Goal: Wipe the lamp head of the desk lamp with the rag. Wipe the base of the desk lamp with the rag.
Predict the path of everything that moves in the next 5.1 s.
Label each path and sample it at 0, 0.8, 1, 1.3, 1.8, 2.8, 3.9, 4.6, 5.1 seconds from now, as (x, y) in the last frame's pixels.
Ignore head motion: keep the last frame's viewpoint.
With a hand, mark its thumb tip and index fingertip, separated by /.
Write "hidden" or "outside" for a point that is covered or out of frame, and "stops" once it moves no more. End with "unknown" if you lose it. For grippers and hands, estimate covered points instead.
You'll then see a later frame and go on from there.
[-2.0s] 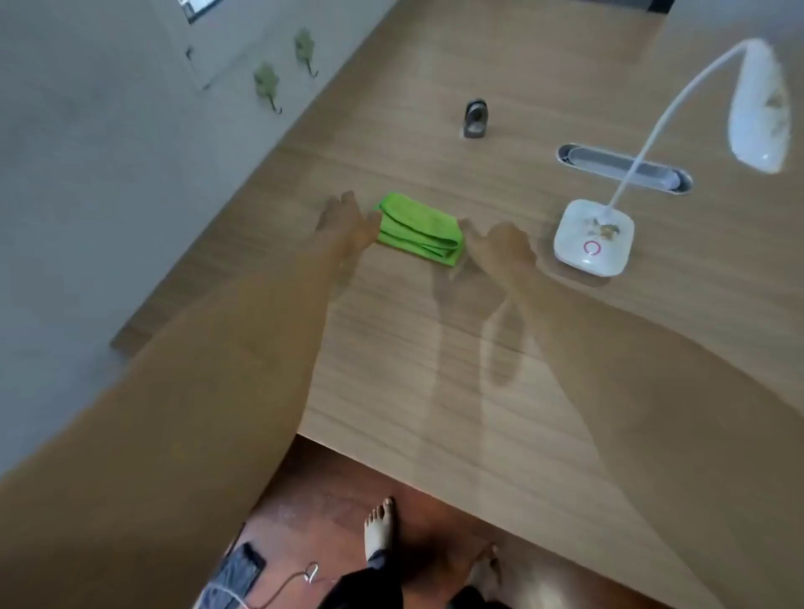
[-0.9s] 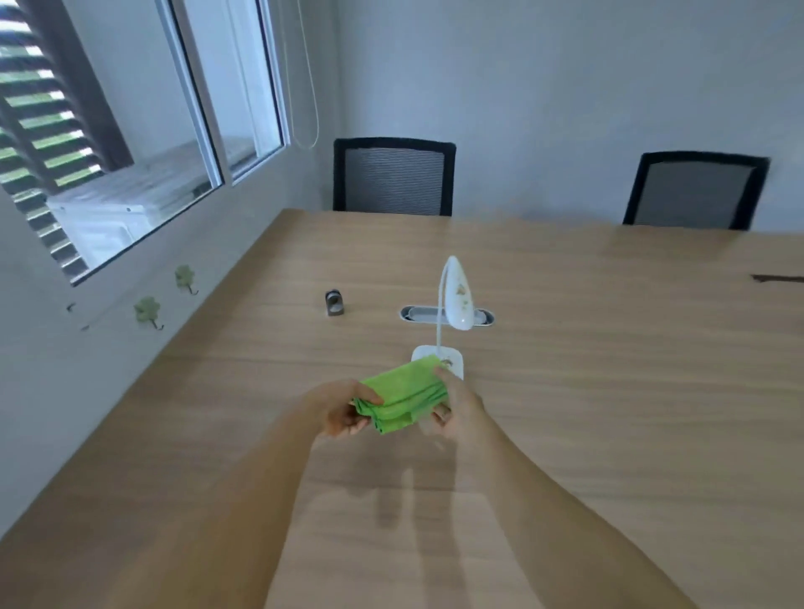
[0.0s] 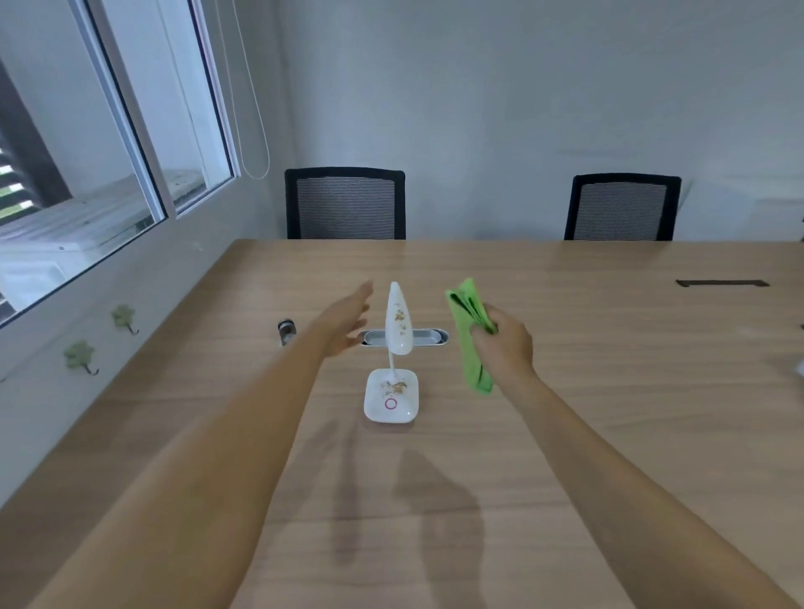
green rag: (471, 333) (396, 344) (401, 359) (403, 313) (397, 327) (446, 379) (407, 413) (400, 410) (407, 430)
left hand: (373, 279)/(376, 292) (399, 281)/(403, 283) (400, 282)/(402, 282) (401, 286)/(405, 289) (404, 287)/(404, 292) (378, 342)/(372, 327) (374, 417)/(369, 378) stops
right hand: (479, 330)/(461, 315) (440, 353)/(398, 333) (444, 365)/(404, 340) (439, 329)/(401, 301) (439, 337)/(402, 317) (472, 405)/(454, 379) (437, 419)/(408, 406) (429, 408)/(402, 402) (437, 438)/(407, 429)

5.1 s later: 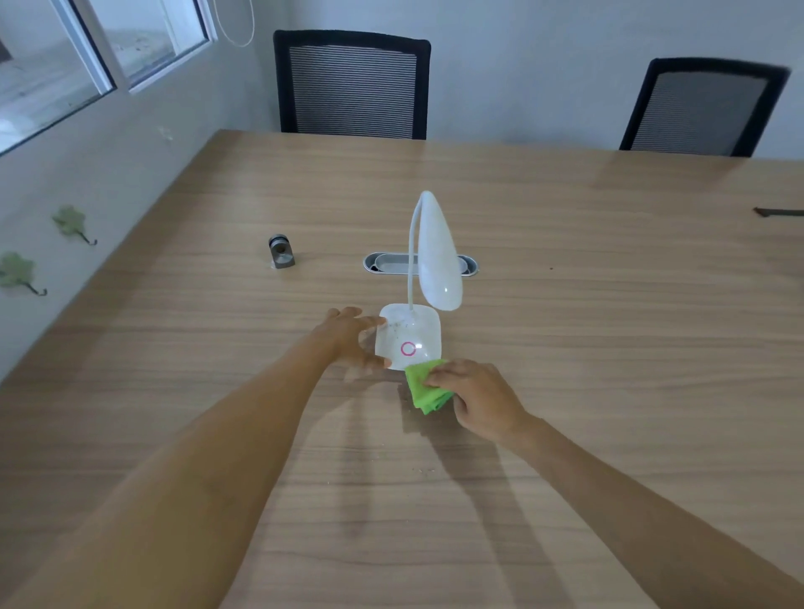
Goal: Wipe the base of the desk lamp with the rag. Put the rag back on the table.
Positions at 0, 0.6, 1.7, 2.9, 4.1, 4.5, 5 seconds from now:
green rag: (428, 385) (427, 377) (409, 342) (383, 377) (374, 319) (359, 306) (362, 326)
left hand: (386, 365)/(381, 314) (389, 368)/(382, 315) (387, 366)/(381, 315) (354, 378)/(360, 373) (361, 344)/(375, 320) (339, 336)/(343, 327) (332, 353)/(345, 337)
right hand: (464, 396)/(427, 381) (460, 382)/(425, 366) (433, 349)/(403, 337) (414, 358)/(412, 344) (440, 376)/(422, 342) (440, 379)/(423, 342) (440, 371)/(421, 340)

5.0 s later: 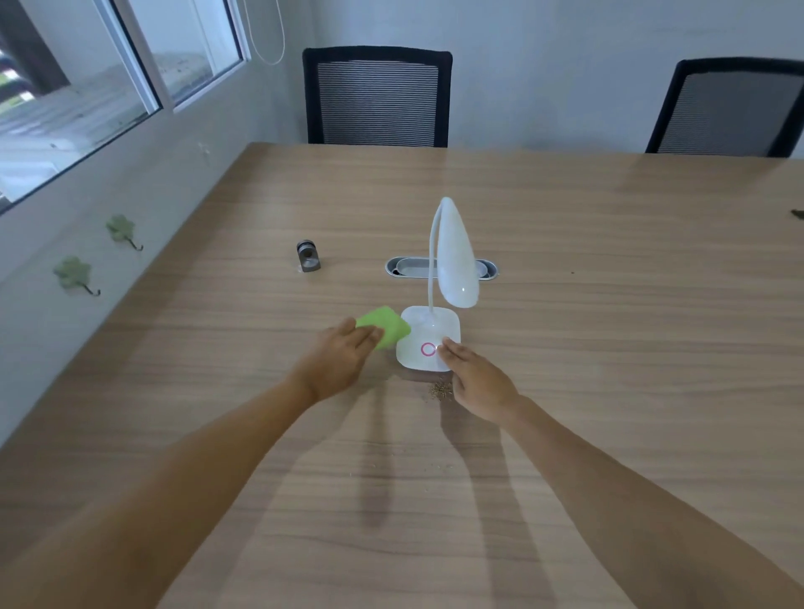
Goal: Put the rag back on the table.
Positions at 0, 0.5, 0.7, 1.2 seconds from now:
green rag: (383, 326) (374, 353) (314, 337) (288, 380)
left hand: (355, 351)/(368, 337) (344, 367)/(361, 356) (287, 359)/(307, 345) (278, 417)/(291, 395)

